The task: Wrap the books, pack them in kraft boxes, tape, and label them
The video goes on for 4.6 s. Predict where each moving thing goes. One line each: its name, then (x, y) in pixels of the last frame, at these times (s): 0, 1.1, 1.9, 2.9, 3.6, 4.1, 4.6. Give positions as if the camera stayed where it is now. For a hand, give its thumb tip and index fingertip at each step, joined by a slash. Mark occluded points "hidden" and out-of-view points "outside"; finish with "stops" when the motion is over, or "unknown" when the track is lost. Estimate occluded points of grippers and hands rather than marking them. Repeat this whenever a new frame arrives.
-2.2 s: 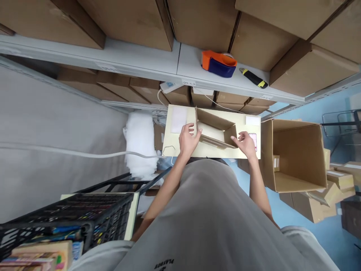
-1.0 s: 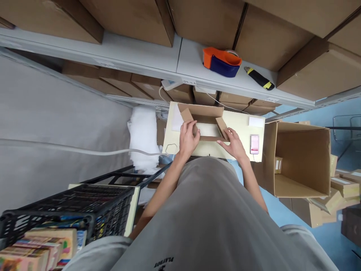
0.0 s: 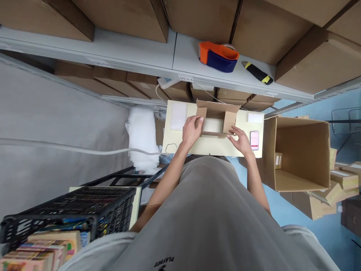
small kraft cardboard box: (216, 120) (217, 123) (215, 120) (215, 128) (209, 129) stops
orange and blue tape dispenser: (219, 57) (219, 57) (219, 57) (219, 57) (219, 56) (212, 68) (213, 113)
left hand: (201, 118)/(202, 117) (202, 116)/(198, 110) (198, 112)/(198, 110) (198, 121)/(197, 118) (205, 82)/(208, 73) (204, 94)/(203, 89) (197, 127)/(197, 117)
right hand: (227, 134)/(227, 132) (231, 124)/(232, 121) (231, 118)/(232, 116) (232, 129)/(232, 126) (225, 70)/(228, 59) (209, 81)/(211, 76) (206, 127)/(206, 119)

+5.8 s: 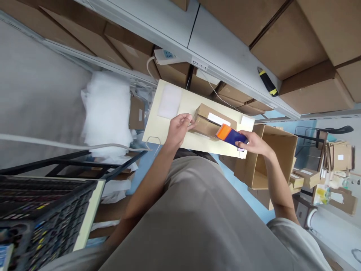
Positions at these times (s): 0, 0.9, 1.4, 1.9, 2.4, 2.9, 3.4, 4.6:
orange and blue tape dispenser: (231, 136) (224, 127) (234, 132) (250, 137) (252, 137) (243, 134) (237, 128) (234, 53)
left hand: (191, 114)/(190, 118) (205, 117)/(194, 99) (198, 131)/(211, 111) (204, 137)/(212, 111) (206, 136)/(211, 110) (208, 137)/(212, 112) (202, 134)/(205, 109) (234, 108)/(227, 75)
right hand: (235, 143)/(237, 142) (226, 131)/(229, 132) (237, 137)/(238, 138) (253, 141)/(252, 139) (256, 142)/(254, 141) (243, 139)/(245, 138) (237, 134)/(238, 134) (237, 59)/(239, 51)

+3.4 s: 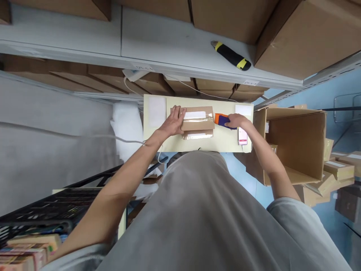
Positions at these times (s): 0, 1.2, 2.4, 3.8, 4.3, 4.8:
small kraft cardboard box: (195, 122) (185, 123) (193, 119) (194, 124) (188, 121) (190, 126)
orange and blue tape dispenser: (225, 120) (166, 33) (172, 33) stops
left hand: (188, 136)/(185, 108) (196, 100)/(174, 64) (188, 113)/(170, 111) (171, 126)/(175, 121) (157, 129)/(166, 130) unknown
right hand: (225, 127)/(228, 127) (177, 39)/(180, 28) (199, 112)/(217, 107) (212, 118)/(212, 125) (213, 128)/(208, 133) (203, 127)/(205, 136)

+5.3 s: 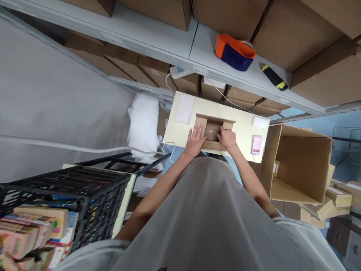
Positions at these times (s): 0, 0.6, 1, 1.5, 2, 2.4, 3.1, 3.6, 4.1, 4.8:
small kraft cardboard box: (213, 132) (212, 130) (212, 126) (228, 128) stops
book wrapped in white foam: (184, 108) (184, 108) (184, 108) (184, 108) (193, 111) (208, 115) (219, 140) (229, 125) (222, 125) (217, 128)
left hand: (201, 144)/(208, 135) (194, 135)/(190, 124) (190, 128)/(193, 127) (184, 114)/(177, 109) unknown
right hand: (219, 135)/(220, 128) (236, 138)/(235, 132) (239, 135)/(239, 130) (226, 147)/(228, 144) (213, 129)/(215, 128) (203, 120)/(217, 100) (228, 142)/(217, 134) (231, 128)/(225, 120) (231, 129)/(228, 126) (227, 130)/(224, 125)

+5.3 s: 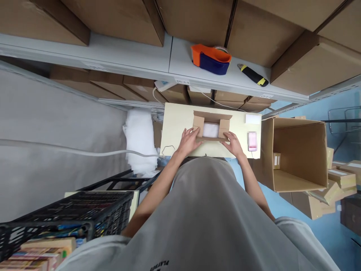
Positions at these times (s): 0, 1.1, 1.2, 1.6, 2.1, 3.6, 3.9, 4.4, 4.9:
small kraft cardboard box: (212, 127) (210, 126) (211, 127) (207, 129) (199, 127) stops
orange and blue tape dispenser: (211, 59) (211, 59) (211, 59) (211, 59) (209, 55) (203, 134) (207, 137) (216, 134) (211, 128)
left hand: (202, 142)/(201, 128) (196, 126)/(196, 127) (196, 126)/(196, 127) (195, 127)/(192, 129) (198, 96)/(197, 106) (184, 131)/(187, 132) (187, 141)/(191, 139) (188, 128)/(189, 130) (189, 127)/(188, 128)
right hand: (221, 141)/(222, 133) (228, 128)/(228, 128) (229, 129)/(228, 129) (227, 130)/(225, 130) (214, 65)/(216, 51) (210, 143)/(208, 140) (210, 146)/(210, 144) (219, 139)/(221, 138) (212, 131)/(213, 129)

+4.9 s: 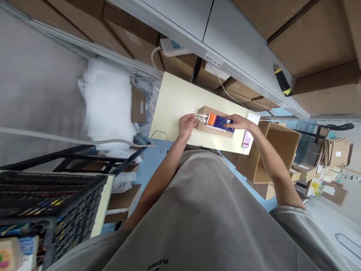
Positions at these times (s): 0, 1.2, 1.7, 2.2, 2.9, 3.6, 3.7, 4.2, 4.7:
small kraft cardboard box: (215, 123) (222, 126) (219, 125) (219, 124) (226, 131) (220, 124) (220, 124) (219, 123) (223, 114)
orange and blue tape dispenser: (220, 122) (244, 135) (245, 133) (250, 114) (263, 59) (260, 58) stops
left hand: (197, 115)/(195, 116) (205, 135)/(207, 109) (202, 134)/(204, 107) (200, 131)/(206, 107) (251, 105)/(260, 79) (200, 119)/(195, 114) (206, 119)/(201, 115) (203, 116)/(202, 116) (200, 114)/(202, 109)
right hand: (224, 126)/(222, 124) (245, 138)/(246, 138) (245, 135)/(247, 136) unknown

